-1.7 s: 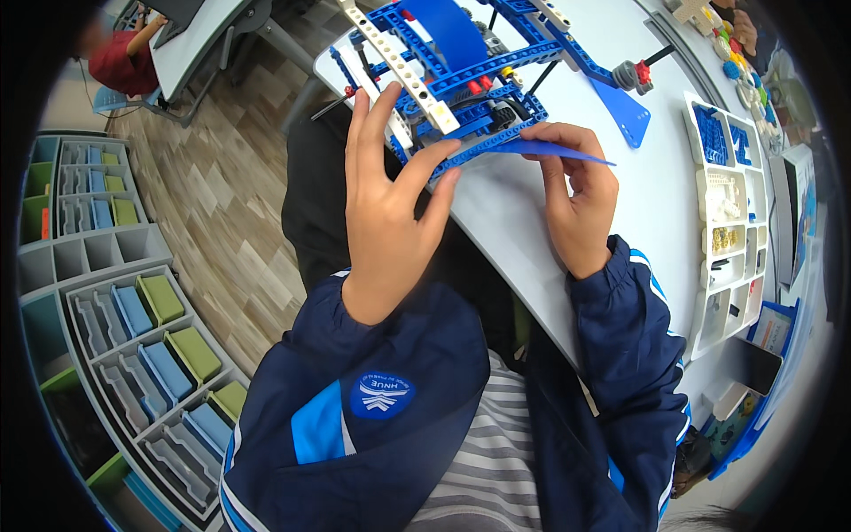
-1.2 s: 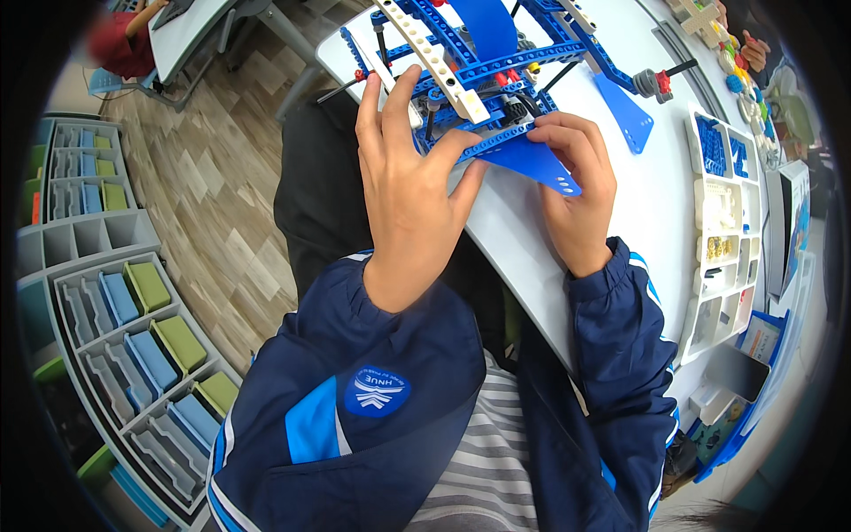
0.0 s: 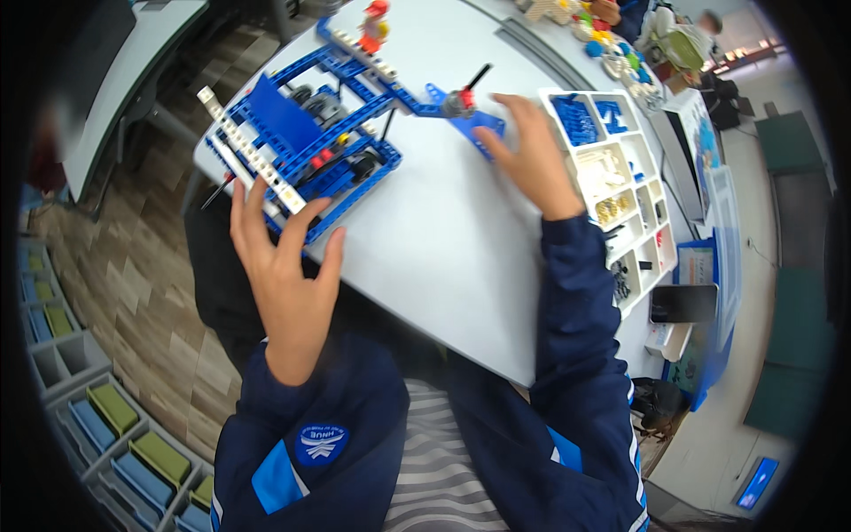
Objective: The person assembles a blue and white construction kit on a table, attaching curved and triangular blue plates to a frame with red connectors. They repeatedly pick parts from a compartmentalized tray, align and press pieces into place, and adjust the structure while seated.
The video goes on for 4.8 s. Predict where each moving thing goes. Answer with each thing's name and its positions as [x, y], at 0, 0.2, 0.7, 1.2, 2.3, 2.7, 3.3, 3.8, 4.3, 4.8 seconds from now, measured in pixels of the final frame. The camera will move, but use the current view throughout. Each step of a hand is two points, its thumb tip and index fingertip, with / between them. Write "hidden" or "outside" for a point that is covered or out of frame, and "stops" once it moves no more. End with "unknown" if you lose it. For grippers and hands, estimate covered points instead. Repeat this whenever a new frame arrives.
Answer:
blue and white construction kit model: [312, 133] [312, 133] [312, 133] [308, 142] [298, 176] [298, 178] [310, 158] [313, 140] [329, 127] [329, 127]
blue triangular flexible plate: [476, 126] [477, 127] [425, 213] [370, 183] [354, 189] [351, 190] [356, 178] [363, 178] [394, 161] [428, 166]
left hand: [333, 235]/[322, 206] [324, 240]/[312, 211] [342, 247]/[322, 219] [334, 226]/[316, 212] [327, 215]/[311, 201] [325, 211]/[309, 197] [325, 209]/[312, 199] [331, 208]/[319, 198] [352, 193]/[345, 184] [354, 218]/[355, 209]
right hand: [489, 135]/[504, 102] [473, 143]/[486, 108] [432, 213]/[428, 199] [386, 169]/[380, 153] [379, 167]/[380, 160] [377, 166]/[378, 158] [378, 170]/[373, 157] [392, 168]/[387, 146] [557, 194]/[571, 183] [547, 195]/[558, 186]

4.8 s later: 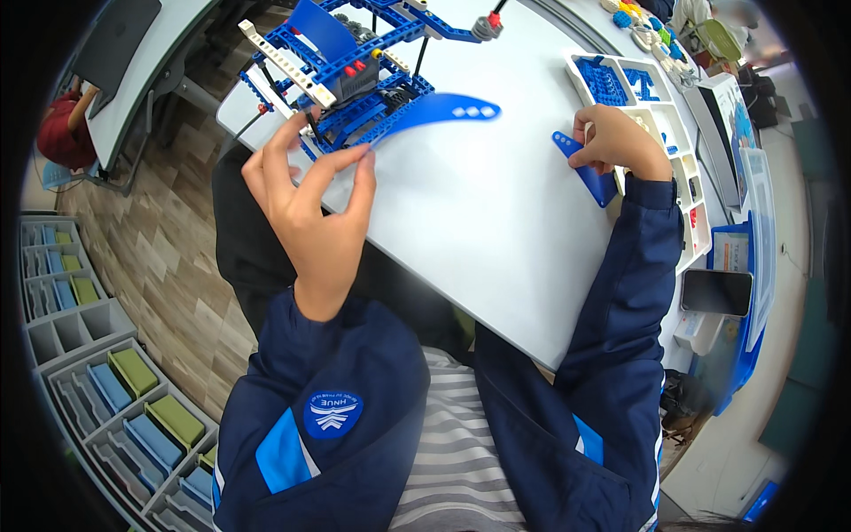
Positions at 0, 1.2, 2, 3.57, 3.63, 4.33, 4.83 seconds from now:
blue triangular flexible plate: [590, 173] [473, 169] [436, 169] [452, 160] [451, 160] [468, 130] [473, 148]
blue triangular flexible plate: [436, 109] [507, 233] [509, 225] [483, 243] stops
left hand: [364, 165]/[364, 155] [444, 230]/[448, 223] [443, 228]/[444, 219] [441, 206]/[452, 148] [443, 200]/[451, 144] [455, 173]/[466, 126] [470, 174]/[470, 129]
right hand: [574, 160]/[586, 150] [495, 156]/[511, 150] [473, 180]/[472, 170] [471, 178]/[474, 169] [471, 168]/[475, 169] [473, 111]/[479, 110] [492, 148]/[497, 145]

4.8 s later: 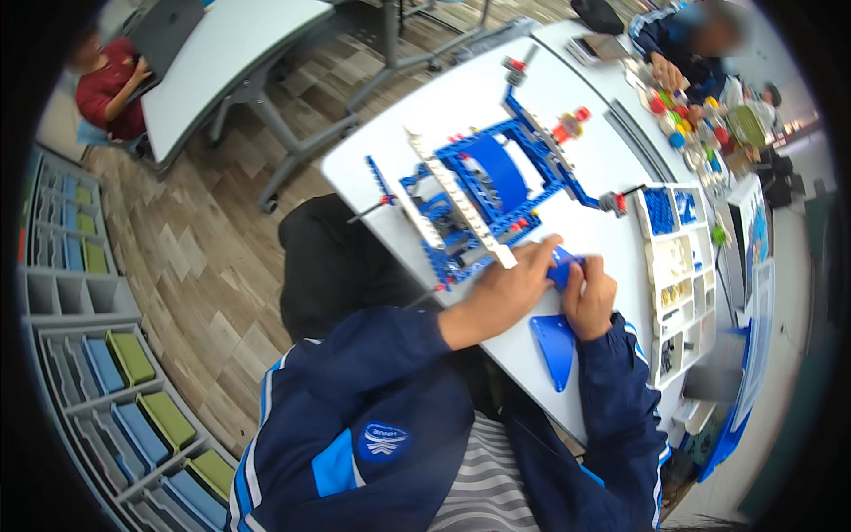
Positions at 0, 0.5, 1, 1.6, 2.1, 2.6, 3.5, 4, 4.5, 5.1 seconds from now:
blue triangular flexible plate: [561, 267] [584, 262] [576, 243] [564, 220] hidden hidden hidden hidden hidden hidden
left hand: [547, 282]/[557, 245] [558, 278]/[574, 238] [547, 281]/[571, 231] [549, 287]/[556, 241] [552, 287]/[565, 255] [551, 292]/[563, 263] [557, 288]/[561, 262] [555, 289]/[561, 269] stops
right hand: [569, 262]/[573, 260] [587, 264]/[585, 260] [582, 204]/[582, 206] [576, 208]/[575, 207] [561, 164]/[563, 180] [551, 224]/[549, 237] [579, 217]/[571, 230] [568, 218]/[559, 203] [561, 227]/[556, 214] [549, 229]/[543, 214]

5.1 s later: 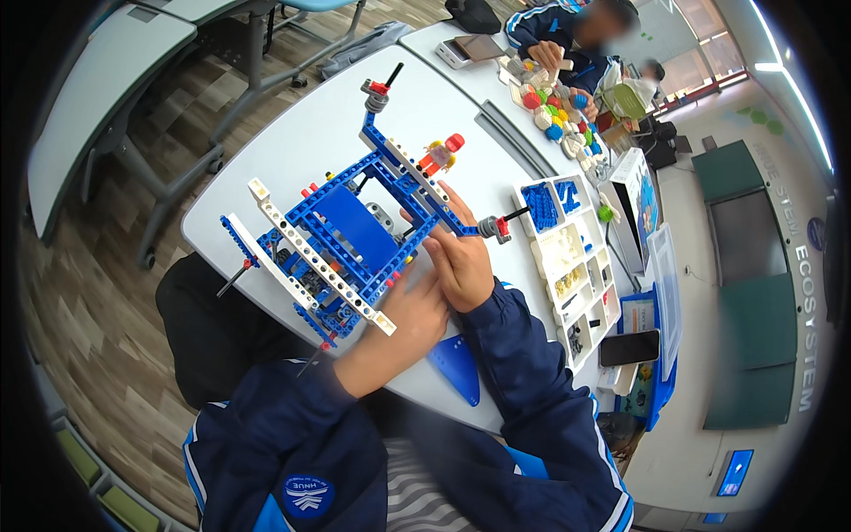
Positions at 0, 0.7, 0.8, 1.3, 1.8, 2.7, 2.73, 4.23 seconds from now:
blue triangular flexible plate: hidden hidden [469, 264] [470, 264] [463, 255] [459, 252] [457, 251] [155, 424]
blue triangular flexible plate: [456, 366] [456, 366] [456, 366] [456, 366] [456, 366] [456, 366] [456, 366] [423, 374]
left hand: [440, 316]/[445, 289] [442, 310]/[449, 291] [443, 311]/[450, 291] [442, 317]/[458, 285] [445, 319]/[457, 290] [447, 318]/[456, 288] [447, 318]/[457, 289] [191, 435]/[160, 410]
right hand: [428, 249]/[419, 235] [461, 252]/[453, 223] [478, 251]/[472, 219] [480, 248]/[476, 219] [470, 248]/[465, 216] [475, 246]/[464, 209] [472, 248]/[460, 208] [454, 361]/[432, 340]

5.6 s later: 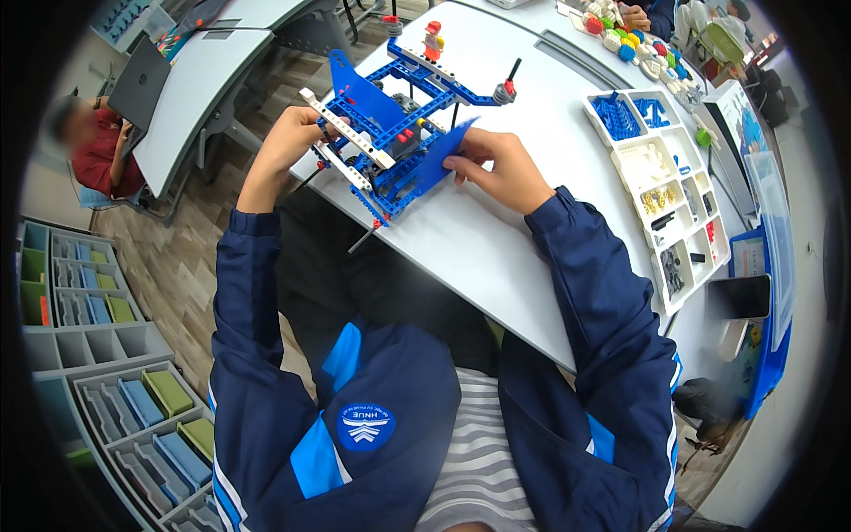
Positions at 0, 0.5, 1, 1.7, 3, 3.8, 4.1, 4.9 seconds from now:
blue and white construction kit model: [392, 130] [393, 134] [392, 135] [394, 133] [424, 121] stops
blue triangular flexible plate: [346, 77] [338, 78] [336, 76] [330, 69] [373, 85] [364, 77] [364, 75] [315, 148]
blue triangular flexible plate: [441, 157] [439, 161] [430, 159] [427, 156] [481, 128] [500, 104] [500, 103] [542, 127]
left hand: [337, 128]/[343, 134] [343, 131]/[343, 121] [338, 124]/[339, 118] [331, 117]/[328, 109] [368, 134]/[373, 121] [373, 132]/[369, 128] [373, 131]/[370, 130] [321, 190]/[307, 201]
right hand: [452, 163]/[445, 154] [450, 164]/[444, 156] [441, 165]/[447, 158] [441, 159]/[444, 150] [488, 125]/[484, 114] [512, 108]/[486, 122] [498, 113]/[484, 119] [577, 106]/[596, 113]

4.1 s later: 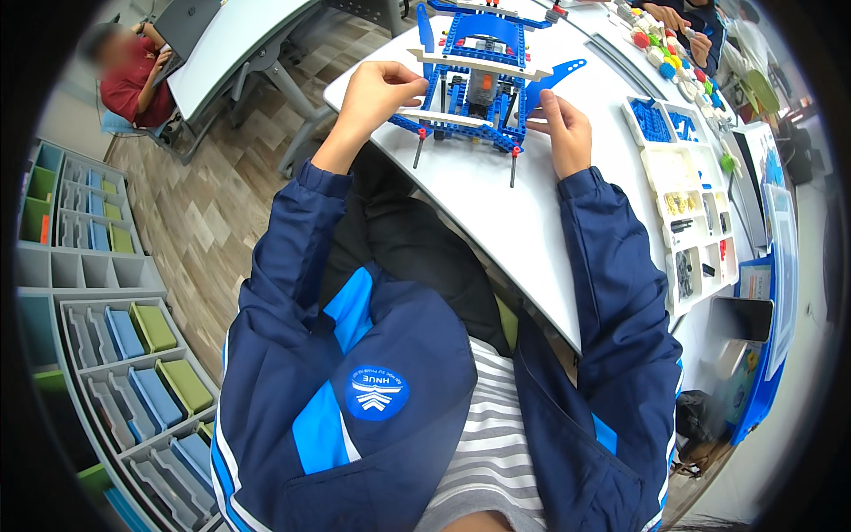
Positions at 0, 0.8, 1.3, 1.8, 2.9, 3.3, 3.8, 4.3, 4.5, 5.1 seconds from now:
blue triangular flexible plate: [425, 32] [378, 71] [501, 303] [426, 203] [514, 266] [512, 369] [481, 339] [490, 317] [476, 324] [465, 314]
blue triangular flexible plate: [547, 84] [585, 109] [585, 109] [591, 96] [622, 171] stops
left hand: [424, 84]/[420, 84] [374, 112]/[358, 119] [489, 274]/[501, 277] [399, 202]/[415, 193] [485, 271]/[489, 263] [462, 385]/[451, 397] [467, 381]/[444, 401] [468, 351]/[469, 357] [454, 319]/[466, 311] [435, 300]/[454, 272]
right hand: [545, 90]/[528, 97] [619, 96]/[635, 107] [500, 340]/[496, 318] [578, 98]/[613, 94] [495, 262]/[487, 247] [463, 363]/[460, 364] [459, 343]/[478, 317] [515, 299]/[513, 271] [478, 317]/[486, 292] [450, 339]/[460, 273]

